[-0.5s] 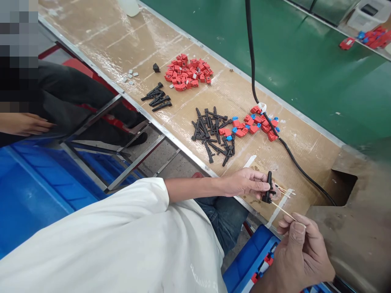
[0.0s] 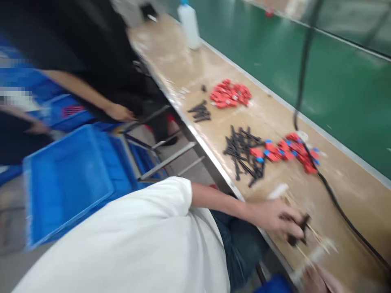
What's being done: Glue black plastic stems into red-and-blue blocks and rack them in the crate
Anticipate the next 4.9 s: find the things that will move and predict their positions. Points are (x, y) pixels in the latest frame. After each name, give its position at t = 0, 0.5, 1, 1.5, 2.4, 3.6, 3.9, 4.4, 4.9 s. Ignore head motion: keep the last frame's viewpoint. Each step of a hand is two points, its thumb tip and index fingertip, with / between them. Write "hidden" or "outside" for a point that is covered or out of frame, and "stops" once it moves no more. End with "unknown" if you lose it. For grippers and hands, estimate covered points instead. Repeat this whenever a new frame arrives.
bunch of black plastic stems: (299, 230) (289, 230) (286, 238) (281, 233) (278, 222) (262, 205) (263, 209) (254, 259) (244, 283)
wooden glue swab: (307, 258) (294, 269) (303, 276) (290, 275) (350, 291) hidden hidden hidden hidden
red-and-blue plastic block: (312, 166) (312, 166) (312, 166) (312, 166) (312, 166) (304, 160) (312, 209) (280, 256) (266, 278)
left hand: (314, 246)/(301, 238) (306, 249)/(294, 242) (295, 252)/(290, 245) (293, 243)/(284, 239) (278, 227)/(280, 226) (260, 204)/(265, 210) (258, 208)/(262, 213) (254, 272)/(244, 260) outside/(236, 274)
right hand: (297, 248)/(298, 232) (279, 243)/(283, 236) (302, 280)/(304, 278) (289, 273)/(290, 270) (353, 291)/outside (289, 156)/(289, 155) (324, 207)/(316, 194) (302, 285)/(279, 248) (269, 291)/(259, 260)

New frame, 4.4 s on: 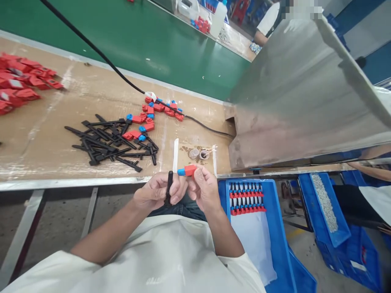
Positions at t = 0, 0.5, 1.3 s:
bunch of black plastic stems: (169, 190) (173, 206) (187, 175)
red-and-blue plastic block: (188, 171) (195, 191) (187, 193)
left hand: (168, 195)/(169, 198) (175, 207)/(171, 209) (189, 173)/(188, 177)
right hand: (198, 170)/(188, 169) (194, 190)/(187, 186) (201, 185)/(199, 173)

